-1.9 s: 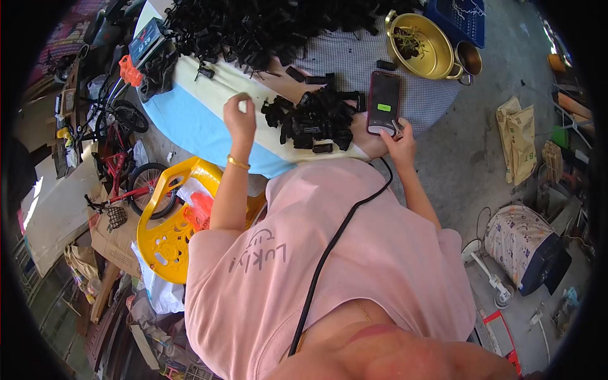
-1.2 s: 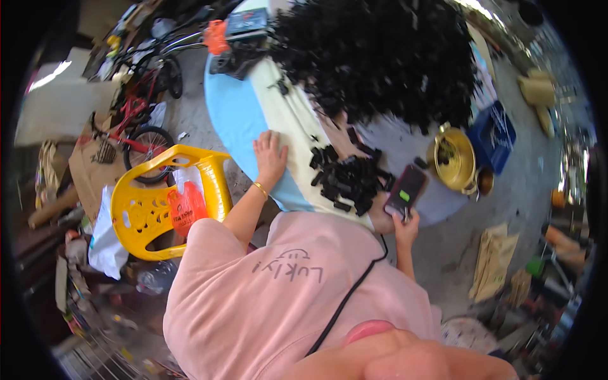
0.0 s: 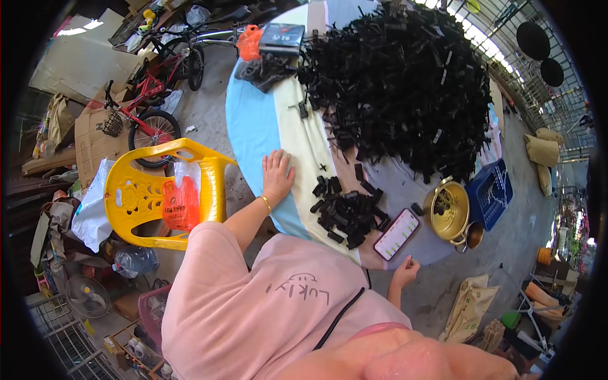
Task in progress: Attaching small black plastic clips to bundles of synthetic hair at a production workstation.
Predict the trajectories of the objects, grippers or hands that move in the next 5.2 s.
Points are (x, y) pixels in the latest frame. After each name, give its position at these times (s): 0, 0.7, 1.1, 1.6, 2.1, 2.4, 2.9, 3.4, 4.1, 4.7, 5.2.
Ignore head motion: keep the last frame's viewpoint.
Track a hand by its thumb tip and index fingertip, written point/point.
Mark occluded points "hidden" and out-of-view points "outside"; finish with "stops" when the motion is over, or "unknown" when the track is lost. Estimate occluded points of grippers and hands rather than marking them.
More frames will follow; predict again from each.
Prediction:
small metal trimming blade: hidden (406, 258) (406, 259) (400, 244) (385, 235) (388, 233) (364, 235) (363, 234) (354, 236) (363, 251) (361, 251)
tiny black cross-shaped plastic scrap: (323, 167) (289, 150) (270, 141) (287, 149) stops
black plastic clip: hidden hidden hidden hidden (368, 178) (374, 227) (355, 235) (356, 226) (346, 229) (354, 245) (354, 242)
left hand: (293, 168)/(289, 155) (316, 163)/(322, 160) (268, 142)/(268, 132) (362, 152)/(373, 146) (377, 182)/(375, 185) (364, 227)/(366, 224) (357, 251)/(372, 230) (357, 239)/(363, 224) (351, 239)/(353, 229) (348, 259)/(366, 226) (353, 249)/(352, 243)
right hand: (410, 256)/(411, 261) (407, 254)/(408, 259) (401, 256)/(409, 257) (396, 244)/(405, 241) (371, 237)/(389, 227) (377, 231)/(386, 223) (360, 240)/(362, 230) (369, 238)/(368, 230) (356, 239)/(348, 239) (361, 241)/(362, 236) (358, 248)/(355, 239)

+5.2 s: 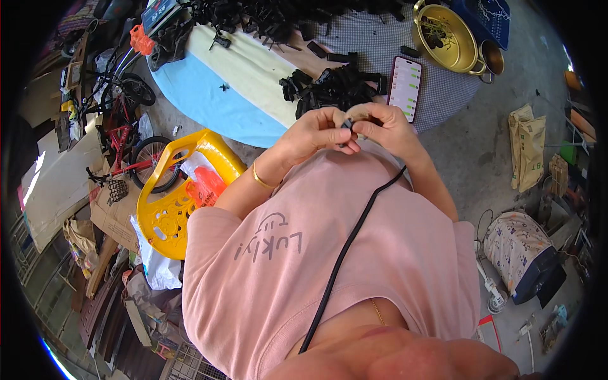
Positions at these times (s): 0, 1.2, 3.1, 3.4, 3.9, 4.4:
small metal trimming blade: (361, 133) (340, 122) (352, 121) (344, 119) (341, 119) (367, 118)
black plastic clip: (346, 127) (327, 121) hidden hidden hidden hidden
black plastic clip: hidden hidden (339, 119) (336, 114) (327, 118) (358, 133)
left hand: (349, 136)/(346, 129) (339, 129)/(336, 116) (341, 126)/(344, 106) (340, 125)/(338, 106) (339, 125)/(335, 106) (340, 159)/(352, 105)
right hand: (354, 131)/(345, 123) (345, 124)/(342, 129) (353, 118)/(345, 109) (353, 119)/(344, 118) (348, 120)/(341, 120) (359, 125)/(358, 117)

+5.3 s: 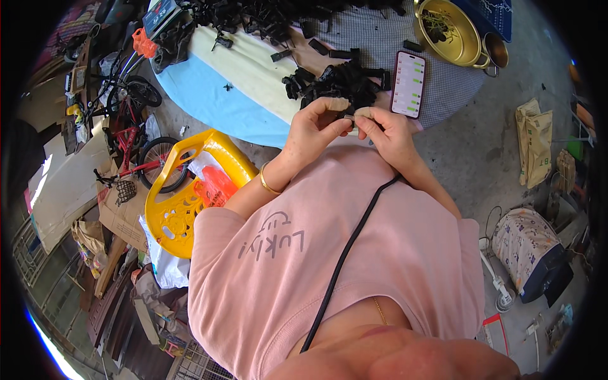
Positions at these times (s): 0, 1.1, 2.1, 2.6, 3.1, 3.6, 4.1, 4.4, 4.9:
small metal trimming blade: (351, 117) (351, 122) (368, 107) (355, 115) (350, 114) (372, 115) (363, 128) (350, 115) (347, 116)
black plastic clip: (281, 55) (280, 55) (354, 108) (346, 107) (341, 111) (361, 120) (350, 113) (346, 111) (332, 117)
left hand: (347, 123)/(345, 106) (275, 61)/(273, 49) (358, 121)/(353, 89) (351, 119)/(349, 100) (346, 119)/(346, 108) (347, 146)/(349, 103) (348, 126)/(345, 120) (347, 121)/(344, 107) (343, 120)/(340, 107)
right hand: (361, 119)/(356, 120) (351, 127)/(352, 122) (357, 106)/(359, 104) (360, 115)/(354, 122) (353, 115)/(348, 121) (362, 119)/(358, 111) (363, 111)/(355, 105) (358, 118)/(354, 117) (352, 118)/(349, 121)

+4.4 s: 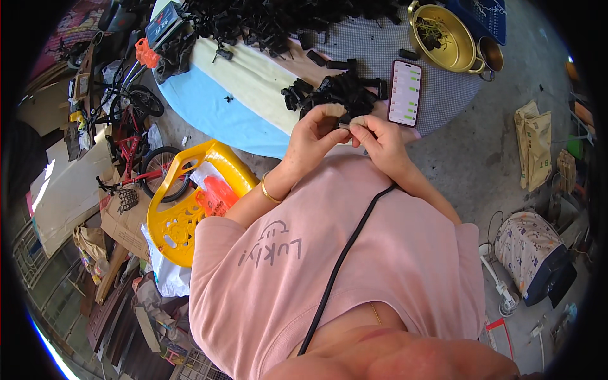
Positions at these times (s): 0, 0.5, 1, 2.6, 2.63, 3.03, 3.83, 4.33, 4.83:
small metal trimming blade: (347, 125) (345, 126) (353, 123) (350, 122) (354, 120) (347, 132) (353, 118) (363, 130) (361, 130)
black plastic clip: (340, 122) (328, 127) hidden hidden hidden hidden hidden hidden hidden
black plastic clip: hidden hidden hidden (337, 136) (336, 131) (337, 124) (336, 120) (350, 147) (348, 135)
left hand: (344, 131)/(341, 118) (340, 130)/(337, 117) (308, 56)/(311, 46) (345, 157)/(353, 107) (345, 152)/(351, 102) (348, 140)/(345, 116) (346, 130)/(340, 106) (338, 163)/(346, 125) (348, 145)/(344, 139)
right hand: (355, 128)/(351, 127) (349, 128)/(347, 131) (353, 126)/(351, 120) (347, 134)/(344, 125) (350, 126)/(348, 116) (353, 132)/(348, 135) (348, 128)/(347, 123) (356, 140)/(351, 129) (354, 136)/(350, 125)

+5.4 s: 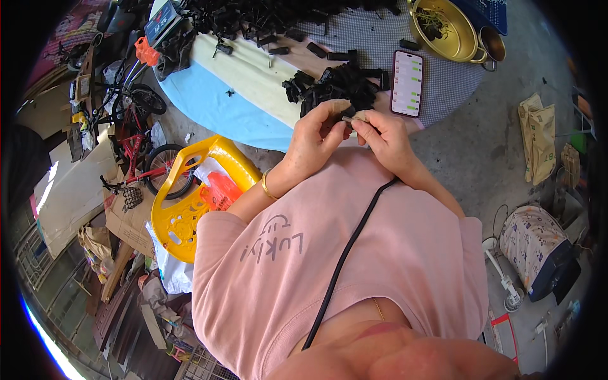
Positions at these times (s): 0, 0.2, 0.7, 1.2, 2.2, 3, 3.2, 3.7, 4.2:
small metal trimming blade: (349, 119) (348, 120) (346, 112) (350, 118) (367, 121) (352, 110) (354, 112) (356, 128) (365, 111)
black plastic clip: (346, 113) (335, 120) (333, 113) hidden hidden hidden hidden hidden hidden
black plastic clip: (279, 50) (279, 50) (279, 50) (277, 46) (352, 104) (342, 109) (343, 111) (343, 120) (348, 117)
left hand: (343, 123)/(342, 108) (343, 126)/(341, 112) (340, 117)/(338, 104) (282, 58)/(286, 46) (350, 116)/(351, 91) (348, 115)/(348, 100) (348, 117)/(350, 102) (334, 113)/(347, 101) (351, 130)/(349, 108)
right hand: (357, 122)/(356, 128) (355, 122)/(353, 130) (349, 117)/(348, 122) (351, 124)/(351, 117) (356, 106)/(359, 104) (356, 114)/(355, 125) (356, 115)/(356, 129) (357, 127)/(359, 122) (361, 116)/(360, 117)

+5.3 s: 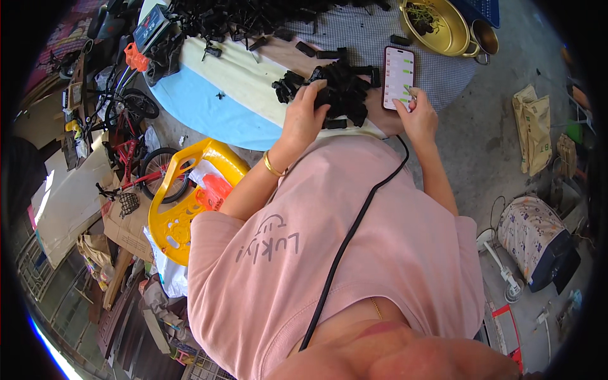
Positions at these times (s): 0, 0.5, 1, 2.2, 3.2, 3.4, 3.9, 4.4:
small metal trimming blade: (410, 92) (409, 91) (365, 113) (357, 96) (342, 108) (359, 106) (355, 129) (352, 113)
black plastic clip: (257, 44) (257, 44) (255, 39) (344, 104) (328, 112) (319, 97) (337, 116) (339, 121)
left hand: (326, 107)/(324, 83) (317, 101)/(313, 80) (261, 50)/(262, 35) (345, 115)/(340, 95) (338, 116)/(337, 103) (314, 90)/(320, 78) (329, 107)/(340, 95) (346, 130)/(344, 107)
right hand: (395, 103)/(409, 94) (394, 99)/(410, 89) (367, 119)/(372, 109) (350, 105)/(352, 103) (344, 114)/(340, 123) (352, 114)/(355, 107) (359, 133)/(357, 123) (348, 119)/(350, 114)

